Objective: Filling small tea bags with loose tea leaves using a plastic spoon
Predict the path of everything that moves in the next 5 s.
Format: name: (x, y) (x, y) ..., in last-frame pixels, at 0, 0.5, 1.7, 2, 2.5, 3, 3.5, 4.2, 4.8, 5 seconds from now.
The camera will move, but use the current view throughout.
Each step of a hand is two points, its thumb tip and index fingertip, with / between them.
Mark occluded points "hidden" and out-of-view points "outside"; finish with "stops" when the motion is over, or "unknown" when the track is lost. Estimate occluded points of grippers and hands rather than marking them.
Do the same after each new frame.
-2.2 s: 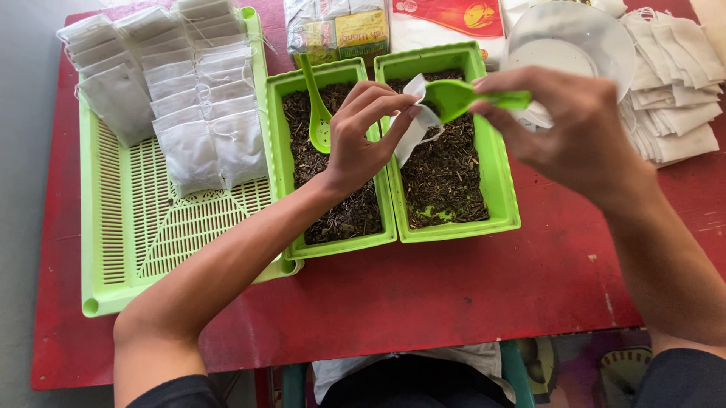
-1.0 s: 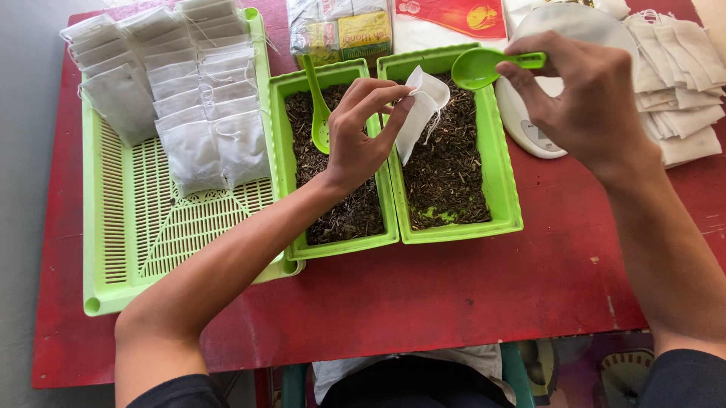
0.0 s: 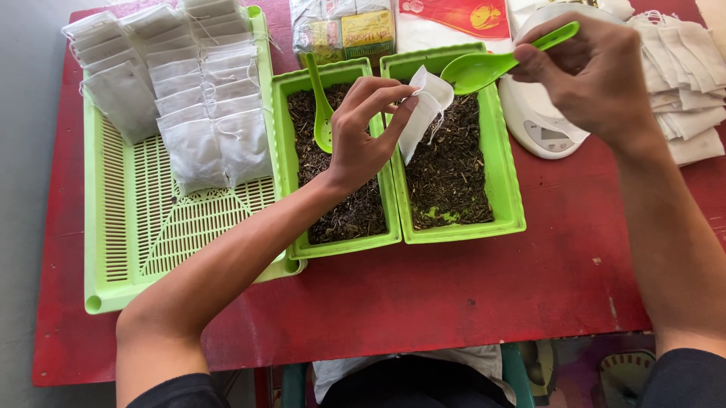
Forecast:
green plastic spoon: (505, 61) (536, 51) (480, 91) (466, 90) (484, 71) (536, 51) (499, 74) (489, 93) (498, 70) (529, 53)
right hand: (514, 54)/(522, 45) (547, 44)/(564, 32) (479, 96)/(488, 79) (466, 99)/(471, 86) (488, 69)/(494, 58) (549, 40)/(563, 28) (503, 89)/(516, 64) (492, 94)/(501, 78) (503, 67)/(509, 52) (540, 40)/(552, 31)

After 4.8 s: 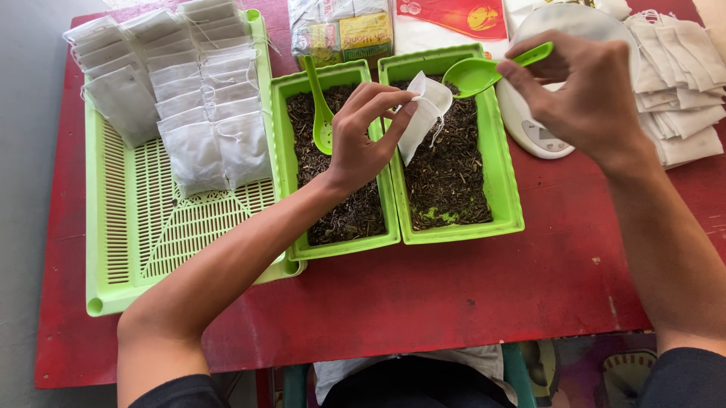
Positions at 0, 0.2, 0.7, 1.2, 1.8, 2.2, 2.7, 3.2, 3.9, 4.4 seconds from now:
green plastic spoon: (495, 70) (525, 53) (478, 91) (515, 65) (469, 91) (464, 91) (516, 48) (495, 72) (472, 101) (513, 70)
right hand: (500, 68)/(506, 53) (536, 41)/(548, 32) (482, 99)/(487, 86) (524, 61)/(533, 53) (470, 98)/(480, 85) (462, 99)/(470, 84) (525, 39)/(539, 39) (496, 88)/(509, 73) (472, 105)/(484, 89) (520, 62)/(530, 53)

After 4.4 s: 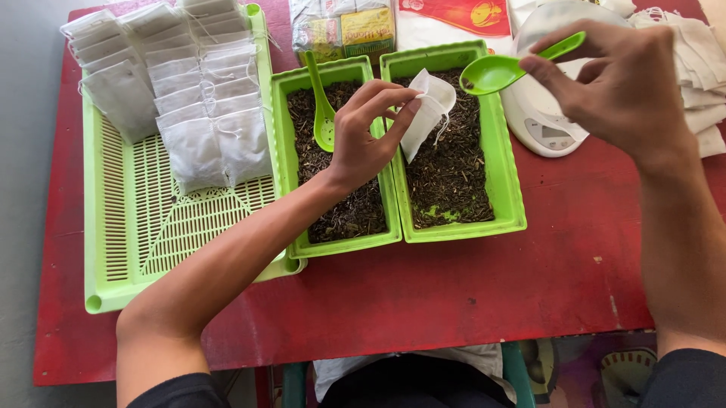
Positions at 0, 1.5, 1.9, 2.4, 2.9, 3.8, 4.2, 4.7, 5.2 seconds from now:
green plastic spoon: (517, 67) (480, 95) (474, 96) (517, 54) (497, 73) (475, 97) (493, 83) (525, 62) (499, 75)
right hand: (525, 59)/(535, 50) (482, 98)/(495, 83) (472, 100)/(483, 83) (521, 50)/(539, 45) (498, 89)/(513, 74) (474, 101)/(486, 87) (494, 85)/(503, 70) (529, 54)/(545, 47) (500, 93)/(516, 71)

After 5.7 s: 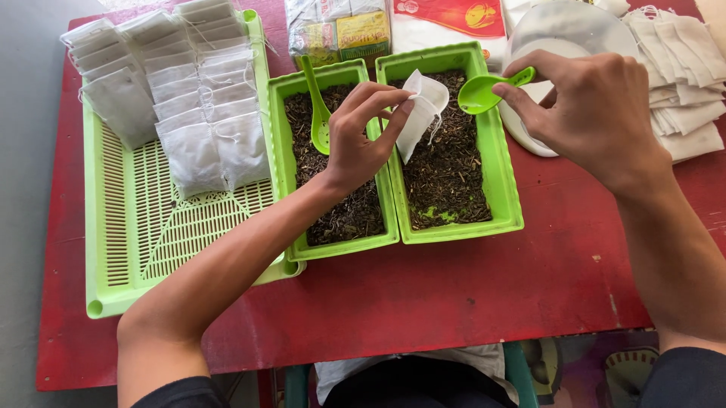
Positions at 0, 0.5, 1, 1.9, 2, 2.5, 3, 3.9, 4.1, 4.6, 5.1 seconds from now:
white drawstring tea bag: (420, 113) (420, 114) (420, 114) (375, 92) (375, 93) (380, 93) (385, 94) (411, 103) (412, 101) (408, 99) (407, 99)
green plastic spoon: (495, 90) (467, 99) (502, 62) (495, 72) (492, 79) (474, 88) (460, 93) (514, 43) (504, 62) (493, 64) (473, 108)
left hand: (409, 106)/(413, 98) (410, 108)/(414, 99) (410, 108)/(412, 97) (351, 82)/(351, 71) (349, 80)/(351, 70) (356, 76)/(357, 73) (361, 77)/(363, 75) (397, 94)/(395, 90) (398, 94)/(396, 90) (393, 93)/(388, 82) (392, 90)/(388, 84)
right hand: (497, 90)/(509, 74) (464, 104)/(481, 88) (505, 63)/(522, 50) (494, 76)/(513, 63) (493, 82)/(509, 67) (473, 96)/(485, 86) (460, 102)/(470, 84) (521, 39)/(539, 36) (511, 73)/(528, 47) (492, 78)/(514, 62) (475, 107)/(492, 95)

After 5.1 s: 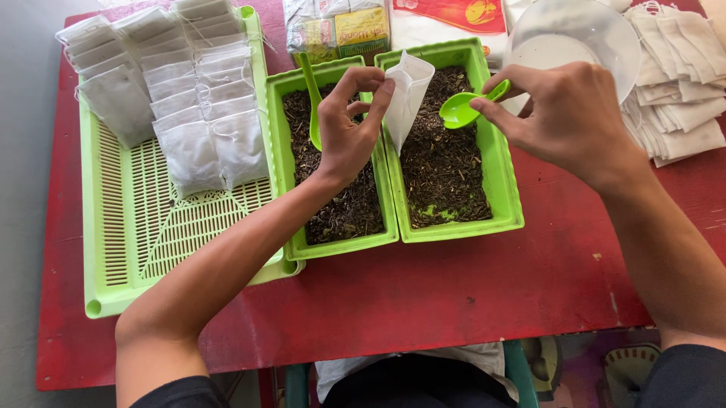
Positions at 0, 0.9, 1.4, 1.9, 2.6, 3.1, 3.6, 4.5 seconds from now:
green plastic spoon: (473, 105) (510, 55) (504, 66) (480, 101) (478, 95) (512, 45) (484, 70) (477, 104)
left hand: (392, 87)/(388, 81) (402, 94)/(402, 87) (398, 90)/(398, 80) (395, 88)/(395, 79) (397, 90)/(394, 79) (400, 93)/(399, 85) (404, 97)/(406, 91) (404, 98)/(405, 91)
right hand: (475, 105)/(492, 92) (516, 62)/(536, 46) (510, 65)/(522, 51) (484, 101)/(500, 84) (481, 89)/(491, 79) (517, 42)/(541, 35) (486, 86)/(499, 73) (474, 103)/(491, 92)

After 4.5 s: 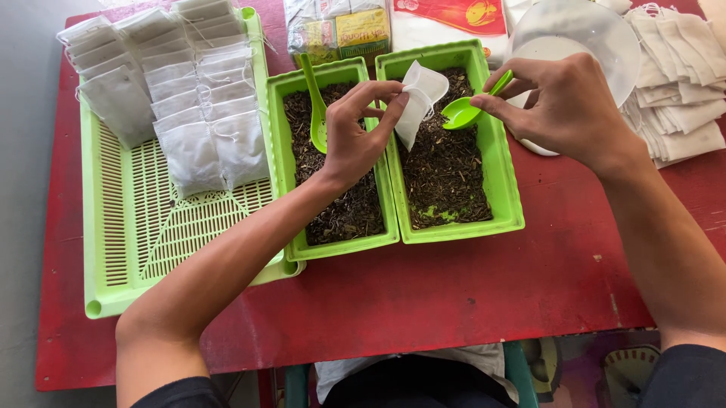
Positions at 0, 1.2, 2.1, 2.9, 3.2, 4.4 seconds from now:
green plastic spoon: (476, 105) (482, 67) (470, 105) (495, 79) (505, 50) (493, 94)
right hand: (473, 104)/(490, 94) (483, 83)/(494, 70) (470, 108)/(484, 90) (497, 77)/(511, 66) (507, 51)/(527, 40) (495, 92)/(515, 79)

